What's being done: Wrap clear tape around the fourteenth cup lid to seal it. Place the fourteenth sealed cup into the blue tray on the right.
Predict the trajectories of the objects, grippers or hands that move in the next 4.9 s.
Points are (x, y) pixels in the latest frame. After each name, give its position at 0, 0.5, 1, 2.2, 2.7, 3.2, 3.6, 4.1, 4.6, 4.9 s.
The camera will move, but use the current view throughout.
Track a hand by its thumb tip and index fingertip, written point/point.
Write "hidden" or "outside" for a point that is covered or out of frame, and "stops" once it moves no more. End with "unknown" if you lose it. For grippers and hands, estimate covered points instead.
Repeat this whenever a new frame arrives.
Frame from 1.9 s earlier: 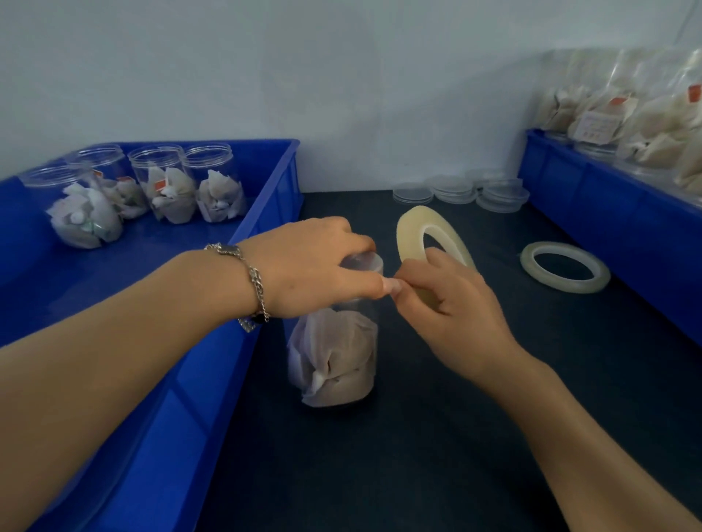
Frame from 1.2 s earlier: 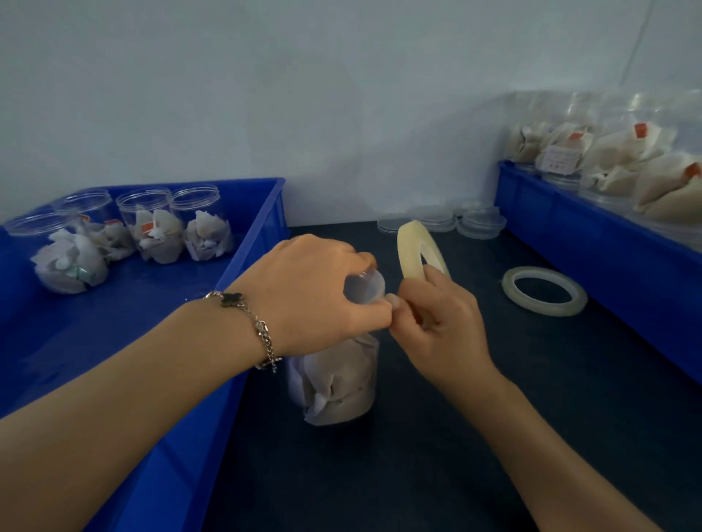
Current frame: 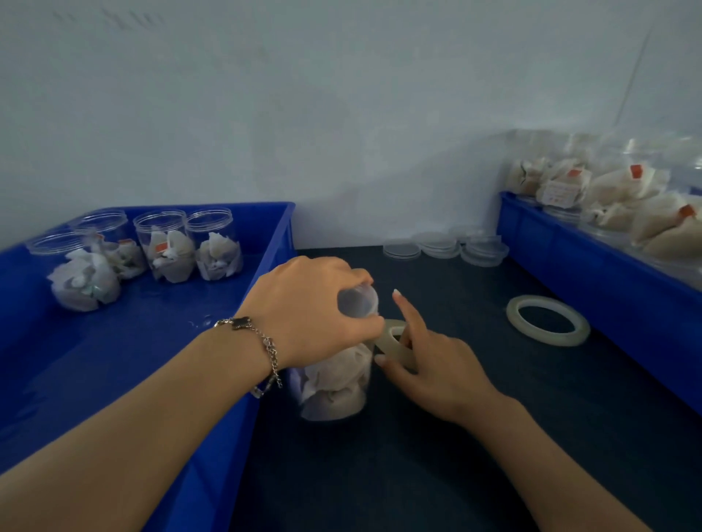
clear plastic cup of tea bags: (331, 360) (312, 356) (320, 378) (375, 299) outside outside outside outside outside hidden
left hand: (385, 311)/(378, 282) (368, 312)/(358, 282) (370, 344)/(375, 309) (430, 324)/(389, 198) outside outside outside outside/(680, 146) (612, 91)/(612, 68) (390, 174)/(392, 140)
right hand: (374, 359)/(395, 280) (384, 373)/(376, 305) (372, 366)/(369, 338) (365, 352)/(387, 274) outside outside outside (682, 172)/(687, 146) outside (534, 77)/(523, 74)

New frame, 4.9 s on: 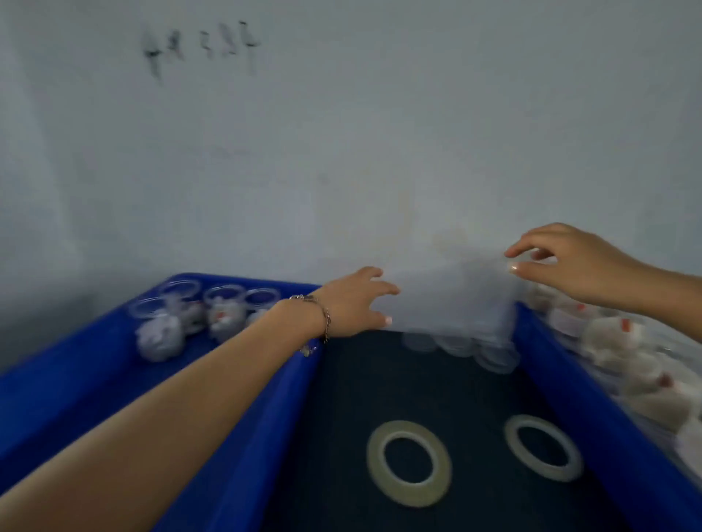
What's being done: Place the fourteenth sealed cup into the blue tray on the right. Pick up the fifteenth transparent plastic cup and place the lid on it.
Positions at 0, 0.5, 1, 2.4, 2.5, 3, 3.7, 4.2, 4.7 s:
clear plastic cup of tea bags: hidden outside outside (349, 434) (350, 430) (345, 426) (346, 426) (346, 428) (348, 435)
clear round plastic lid: (456, 342) (456, 342) (456, 342) (456, 342) (456, 342) (441, 346) (441, 343) (433, 345) (371, 374)
left hand: (391, 319)/(400, 285) (49, 410)/(39, 385) outside (376, 440)/(343, 402) (376, 434)/(343, 390) (372, 436)/(350, 382) (372, 438)/(350, 381) (374, 444)/(352, 375) (383, 429)/(364, 369)
right hand: (505, 268)/(500, 260) (196, 376)/(195, 361) outside (452, 364)/(447, 350) (450, 368)/(446, 357) (448, 362)/(446, 349) (435, 366)/(450, 332) (439, 335)/(437, 321) (369, 354)/(355, 363)

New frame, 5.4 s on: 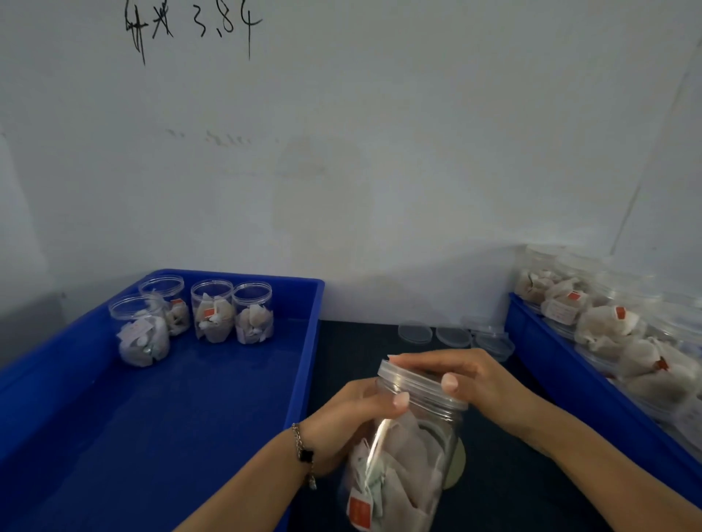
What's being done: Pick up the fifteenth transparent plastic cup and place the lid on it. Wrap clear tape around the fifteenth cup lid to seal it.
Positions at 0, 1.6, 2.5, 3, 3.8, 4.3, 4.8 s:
wide yellowish roll of clear tape: (452, 461) (452, 461) (440, 445) (452, 467) (459, 462) (452, 483) (447, 471)
clear plastic cup of tea bags: (404, 455) (402, 443) (375, 441) (382, 450) stops
clear round plastic lid: (422, 383) (415, 410) (377, 403) (385, 403) stops
left hand: (419, 406)/(430, 395) (429, 463)/(391, 355) (406, 443)/(349, 370) (434, 420)/(448, 417) (435, 427)/(444, 397) (384, 370)/(387, 384) (415, 409)/(404, 453)
right hand: (435, 379)/(392, 354) (395, 399)/(385, 372) (439, 449)/(440, 456) (451, 439)/(449, 465) (470, 419)/(458, 454) (450, 435)/(444, 468) (443, 447)/(449, 472)

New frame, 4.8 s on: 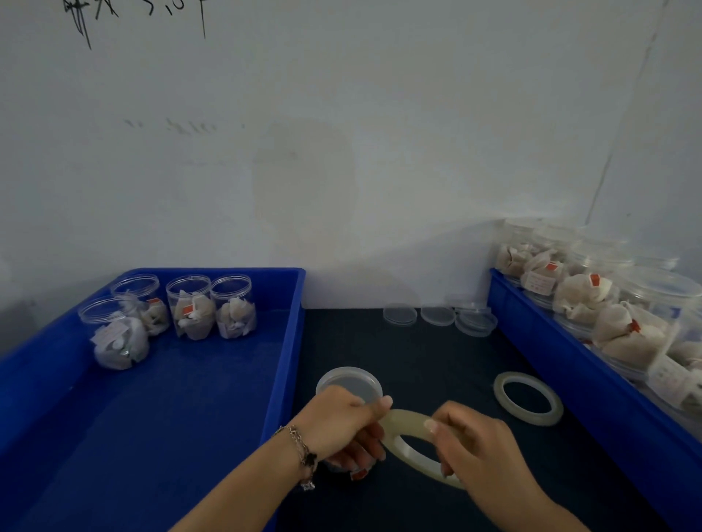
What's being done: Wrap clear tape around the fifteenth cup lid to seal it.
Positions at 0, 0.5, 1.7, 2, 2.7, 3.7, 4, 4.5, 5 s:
wide yellowish roll of clear tape: (426, 448) (408, 447) (477, 531) (462, 475) hidden (445, 445) (440, 448) (443, 443) (449, 434)
clear plastic cup of tea bags: (349, 426) (349, 426) (348, 467) (341, 476) (341, 486) (354, 453) (349, 445) (348, 442) (346, 455)
clear round plastic lid: (349, 386) hidden (351, 426) (344, 437) (349, 441) (356, 415) (350, 407) (348, 404) (350, 414)
left hand: (395, 389)/(386, 433) (390, 375)/(385, 401) (377, 410)/(358, 406) (368, 422)/(313, 410) (373, 432)/(362, 442) (349, 427)/(337, 403) (341, 423)/(347, 358) (330, 427)/(346, 368) (377, 438)/(347, 387)
right hand: (423, 424)/(429, 448) (404, 430)/(403, 432) (435, 447)/(420, 460) (418, 441)/(423, 456) (412, 427)/(405, 389) (393, 401)/(408, 354) (391, 401)/(406, 355) (393, 399)/(409, 351) (410, 421)/(409, 370)

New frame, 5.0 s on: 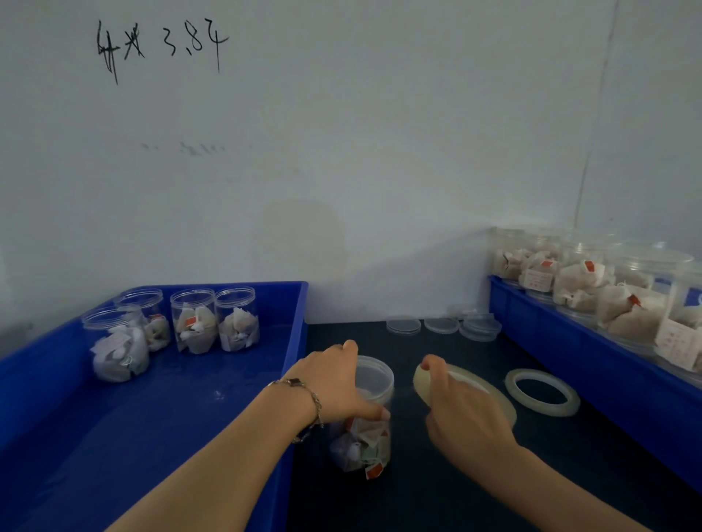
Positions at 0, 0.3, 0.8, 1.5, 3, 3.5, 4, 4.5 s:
wide yellowish roll of clear tape: (465, 397) (453, 404) (468, 421) (502, 458) hidden (441, 423) (442, 461) (475, 445)
clear plastic cup of tea bags: (361, 422) (385, 459) (401, 492) (391, 497) (404, 488) (379, 477) (376, 470) (384, 483)
clear round plastic lid: (363, 378) (390, 391) (398, 418) (396, 417) (395, 418) (375, 406) (375, 400) (387, 408)
left hand: (392, 415)/(358, 370) (405, 421)/(398, 361) (390, 450)/(418, 391) (432, 443)/(420, 410) (409, 465)/(413, 383) (370, 435)/(396, 402) (415, 405)/(388, 419) (425, 433)/(421, 394)
right hand: (424, 403)/(419, 349) (443, 399)/(435, 371) (459, 426)/(438, 371) (413, 435)/(413, 378) (429, 438)/(418, 388) (417, 420)/(413, 397) (412, 467)/(412, 410) (457, 443)/(456, 423)

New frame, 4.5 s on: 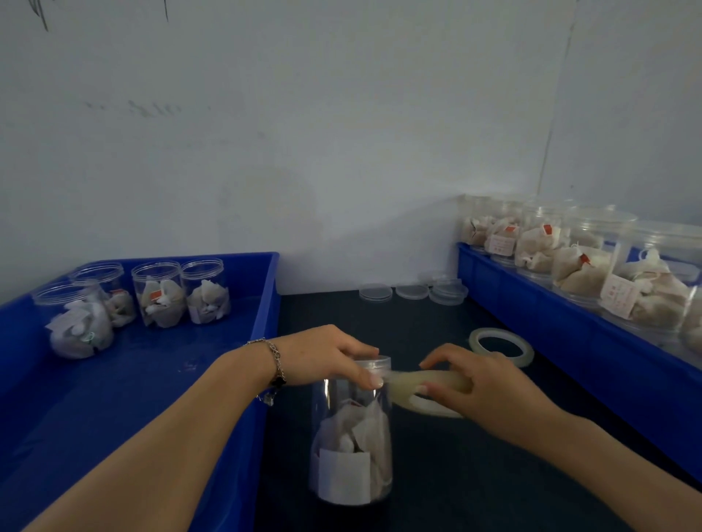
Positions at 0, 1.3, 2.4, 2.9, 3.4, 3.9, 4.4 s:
wide yellowish roll of clear tape: (434, 393) hidden (444, 348) (397, 378) (439, 380) (422, 395) (408, 408)
clear plastic cup of tea bags: (351, 432) (346, 418) (362, 445) (354, 451) (351, 453) (340, 453) (335, 452)
clear round plastic lid: (354, 365) (360, 365) (356, 370) (346, 381) (343, 383) (337, 381) (349, 383)
left hand: (388, 384)/(388, 351) (392, 406)/(372, 333) (369, 400)/(394, 373) (346, 416)/(386, 380) (336, 448)/(357, 403) (325, 411)/(371, 390) (384, 400)/(393, 382)
right hand: (418, 391)/(418, 374) (384, 393)/(388, 370) (415, 372)/(402, 339) (374, 379)/(362, 335) (405, 377)/(381, 343) (370, 383)/(365, 377) (385, 429)/(372, 378)

